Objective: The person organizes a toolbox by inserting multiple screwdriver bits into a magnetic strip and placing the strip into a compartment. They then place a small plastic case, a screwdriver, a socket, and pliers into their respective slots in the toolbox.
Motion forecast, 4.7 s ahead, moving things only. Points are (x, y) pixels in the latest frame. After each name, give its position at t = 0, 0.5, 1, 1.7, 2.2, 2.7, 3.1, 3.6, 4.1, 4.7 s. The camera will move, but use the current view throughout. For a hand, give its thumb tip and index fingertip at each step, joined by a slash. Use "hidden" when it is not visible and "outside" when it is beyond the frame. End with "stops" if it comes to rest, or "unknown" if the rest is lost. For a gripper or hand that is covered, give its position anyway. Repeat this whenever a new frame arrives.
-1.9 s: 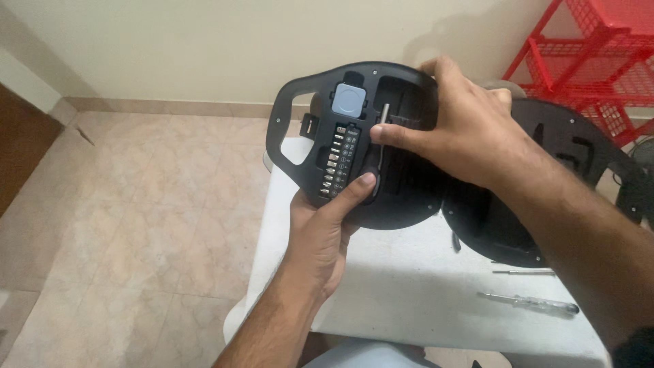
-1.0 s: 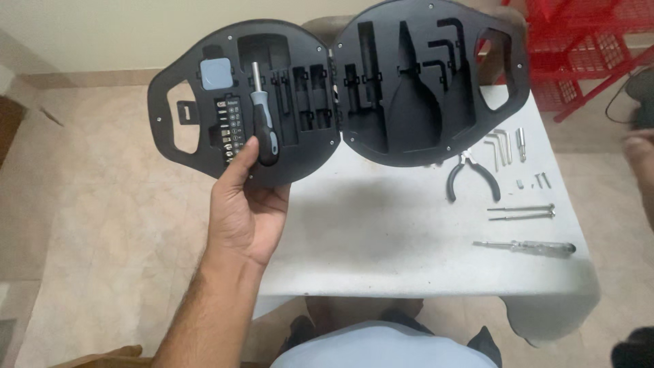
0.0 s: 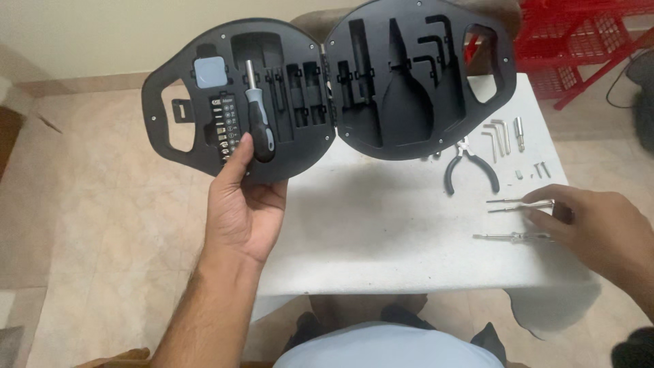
black clamshell tool case: (330, 92) (335, 81) (341, 78) (349, 75) (351, 74) (355, 82) (355, 83) (357, 84) (357, 88) (349, 75)
thin metal precision screwdriver: (520, 209) (507, 214) (562, 117) (292, 80) (281, 82) (284, 85) (286, 84) (288, 85) (291, 86) (260, 10)
left hand: (247, 139)/(247, 130) (252, 130)/(255, 121) (255, 129)/(258, 119) (265, 128)/(272, 113) (264, 126)/(273, 113) (263, 127)/(271, 113) (263, 126)/(273, 111) (265, 126)/(276, 113) (266, 127)/(276, 113) (256, 122)/(264, 112)
right hand: (536, 222)/(537, 211) (527, 222)/(532, 221) (570, 120)/(561, 143) (308, 82)/(318, 29) (300, 78)/(305, 24) (304, 81)/(315, 27) (304, 82)/(312, 29) (296, 79)/(316, 34) (301, 77)/(323, 39) (333, 18)/(340, 11)

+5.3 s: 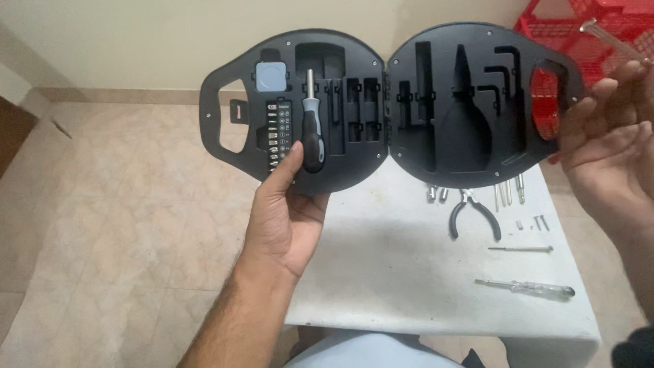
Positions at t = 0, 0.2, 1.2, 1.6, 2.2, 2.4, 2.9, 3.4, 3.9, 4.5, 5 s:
black clamshell tool case: (387, 108) (376, 118) (332, 207) (330, 209) (327, 226) (331, 228) (327, 226) (334, 233) stops
thin metal precision screwdriver: (623, 47) (600, 96) (480, 240) (471, 152) (446, 158) stops
black-handled needle-nose pliers: (471, 206) (471, 206) (471, 206) (471, 206) (471, 206) (471, 206) (456, 187) (470, 191) (401, 246) (405, 252) (394, 247)
left hand: (299, 149)/(299, 138) (291, 158)/(291, 147) (262, 232)/(262, 220) (262, 231)/(265, 222) (252, 246)/(256, 236) (255, 245)/(258, 235) (260, 241)/(264, 236) (267, 260)/(243, 301) (361, 256)/(357, 235) (379, 285)/(378, 225) (371, 280)/(373, 221)
right hand: (644, 72)/(630, 87) (638, 90)/(613, 99) (495, 214)/(493, 217) (507, 140)/(504, 138) (490, 144)/(503, 145) (468, 200)/(498, 199) (452, 207)/(485, 205) (478, 192)/(509, 179) (394, 247)/(418, 233) (374, 263)/(413, 256) (365, 261)/(400, 250)

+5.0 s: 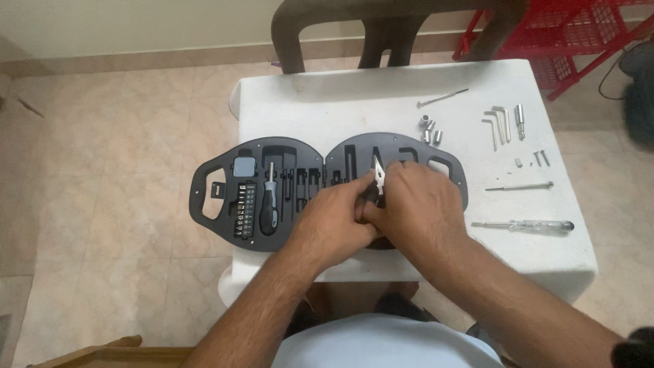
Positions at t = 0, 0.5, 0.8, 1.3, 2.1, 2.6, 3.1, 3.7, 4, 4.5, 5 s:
large silver hex key: (507, 123) (507, 123) (507, 123) (507, 123) (507, 123) (507, 123) (507, 123) (500, 124) (512, 108) (435, 180) (423, 176)
left hand: (367, 232)/(367, 173) (362, 229)/(380, 171) (361, 222)/(368, 167) (365, 224)/(365, 159) (371, 232)/(373, 163) (371, 232)/(370, 167) (372, 232)/(370, 164) (369, 231)/(368, 164) (374, 229)/(367, 162) (416, 207)/(408, 162) (402, 183)/(403, 158)
right hand: (361, 215)/(396, 200) (373, 211)/(395, 207) (369, 209)/(395, 197) (390, 219)/(395, 205) (387, 226)/(388, 209) (395, 230)/(386, 204) (514, 117)/(517, 105) (502, 124)/(515, 124) (511, 109)/(527, 107) (431, 176)/(441, 176) (418, 173)/(425, 173)

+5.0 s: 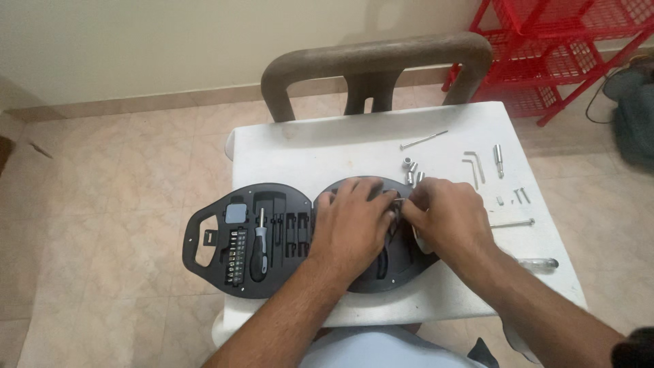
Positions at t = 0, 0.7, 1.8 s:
large silver hex key: (410, 213) (402, 199) (407, 205)
left hand: (391, 218)/(392, 193) (390, 188)/(387, 186) (394, 218)/(395, 197)
right hand: (407, 207)/(415, 206) (402, 193)/(413, 197) (412, 258)/(413, 221)

